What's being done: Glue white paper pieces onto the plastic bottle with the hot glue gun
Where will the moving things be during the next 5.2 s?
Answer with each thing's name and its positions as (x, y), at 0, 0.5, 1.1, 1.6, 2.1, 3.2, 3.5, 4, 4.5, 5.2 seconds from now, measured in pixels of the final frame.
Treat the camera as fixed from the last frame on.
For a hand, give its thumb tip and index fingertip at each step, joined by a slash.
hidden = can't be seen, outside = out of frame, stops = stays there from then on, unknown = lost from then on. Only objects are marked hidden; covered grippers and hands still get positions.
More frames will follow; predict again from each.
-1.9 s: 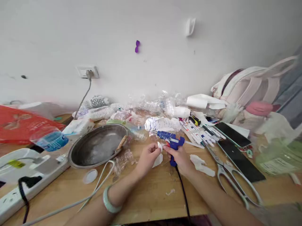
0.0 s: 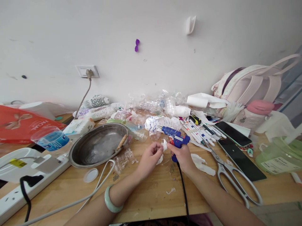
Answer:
blue hot glue gun: (176, 137) (176, 138) (175, 138) (175, 138) (174, 139) (173, 140) (172, 140) (173, 139) (179, 136) (190, 132)
bottle wrapped in white paper with blue scale marks: (162, 124) (162, 124) (162, 124) (162, 124) (162, 124) (162, 124) (162, 124) (162, 124) (162, 124) (167, 129)
small folded white paper piece: (165, 145) (164, 146) (164, 146) (162, 144) (162, 144) (161, 144) (161, 144) (162, 145) (167, 140) (178, 132)
left hand: (165, 148)/(163, 151) (168, 149)/(164, 155) (168, 149)/(167, 154) (165, 145)/(165, 152) (166, 145)/(164, 151) (166, 147)/(163, 151) (164, 148)/(163, 152) (168, 149)/(165, 154) (158, 142)/(157, 139) (156, 140)/(153, 133)
right hand: (167, 143)/(168, 144) (167, 143)/(168, 144) (166, 143)/(168, 146) (166, 145)/(167, 145) (165, 146)/(167, 146) (165, 146)/(167, 147) (164, 146)/(165, 146) (165, 147)/(166, 146) (170, 141)/(171, 142) (179, 135)/(182, 137)

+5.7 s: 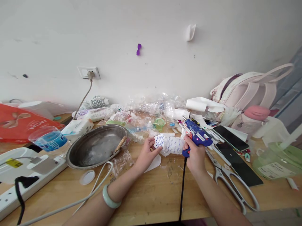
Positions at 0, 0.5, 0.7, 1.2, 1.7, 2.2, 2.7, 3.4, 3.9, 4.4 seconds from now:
blue hot glue gun: (196, 134) (199, 133) (199, 131) (194, 142) (198, 144) (198, 146) (197, 145) (200, 149) stops
bottle wrapped in white paper with blue scale marks: (170, 144) (171, 148) (170, 153) (173, 155) (173, 155) (174, 158) stops
small folded white paper piece: (183, 134) (183, 132) (183, 134) (183, 149) (188, 152) (193, 156) (195, 155) (195, 157) stops
crumpled white tissue: (195, 170) (191, 171) (190, 183) (192, 193) stops
left hand: (162, 146)/(156, 141) (162, 150)/(153, 140) (158, 148)/(151, 139) (154, 145)/(153, 138) (161, 153)/(157, 139) (159, 154)/(157, 139) stops
right hand: (184, 136)/(188, 138) (185, 135)/(187, 137) (185, 136)/(187, 137) (187, 150)/(190, 154) (193, 152)/(193, 153) (196, 153)/(201, 157) (193, 152)/(194, 154) (199, 157)/(199, 158) (199, 157)/(194, 152) (199, 156)/(204, 159)

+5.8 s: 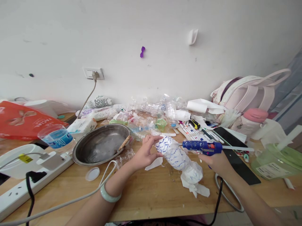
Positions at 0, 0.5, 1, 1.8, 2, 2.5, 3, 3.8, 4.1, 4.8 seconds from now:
blue hot glue gun: (203, 147) (205, 149) (210, 145) (185, 134) (183, 134) (185, 134) (184, 134) (181, 131) (181, 131) (190, 125)
small folded white paper piece: (199, 156) (200, 156) (199, 153) (176, 143) (174, 143) stops
right hand: (199, 154)/(200, 156) (201, 155)/(201, 156) (202, 152)/(203, 153) (179, 143)/(179, 139) (177, 143)/(174, 135) (178, 142)/(178, 141) (179, 142)/(178, 142) (174, 141)/(176, 139) (174, 141)/(176, 140) (181, 129)/(183, 133)

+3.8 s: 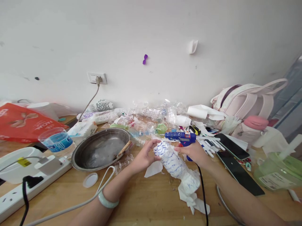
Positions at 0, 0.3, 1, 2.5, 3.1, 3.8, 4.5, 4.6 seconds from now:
blue hot glue gun: (182, 137) (182, 138) (191, 132) hidden (183, 145) stops
bottle wrapped in white paper with blue scale marks: (176, 164) (176, 165) (175, 164) (162, 147) stops
small folded white paper piece: (173, 149) (173, 149) (174, 150) (160, 135) (162, 137) stops
left hand: (162, 158)/(161, 144) (161, 158)/(160, 143) (161, 159)/(160, 143) (151, 145)/(146, 134) (152, 148)/(149, 136) stops
right hand: (175, 148)/(177, 146) (175, 148)/(177, 147) (182, 136)/(184, 139) unknown

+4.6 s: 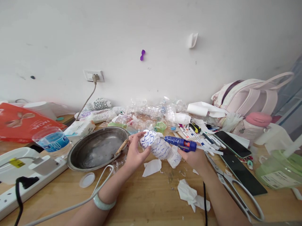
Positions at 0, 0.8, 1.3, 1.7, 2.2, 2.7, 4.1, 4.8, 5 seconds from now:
blue hot glue gun: (181, 143) (182, 144) (187, 141) (186, 142) (182, 144) (182, 144) (180, 147) stops
left hand: (149, 146)/(146, 134) (148, 145)/(146, 133) (146, 146)/(145, 133) (144, 147)/(146, 135) (146, 149)/(147, 136) (145, 150)/(147, 137) (147, 141)/(145, 135) stops
right hand: (180, 148)/(183, 151) (182, 148)/(184, 152) (182, 145)/(182, 145) (178, 148)/(177, 147) (175, 151)/(172, 149) (177, 151)/(176, 151) (175, 153)/(174, 150) stops

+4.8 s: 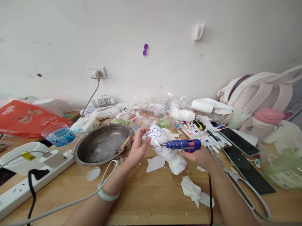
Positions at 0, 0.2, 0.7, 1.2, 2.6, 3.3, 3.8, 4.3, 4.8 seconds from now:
right hand: (180, 151)/(177, 146) (180, 152)/(177, 146) (184, 152)/(181, 151) (185, 151)/(182, 148) unknown

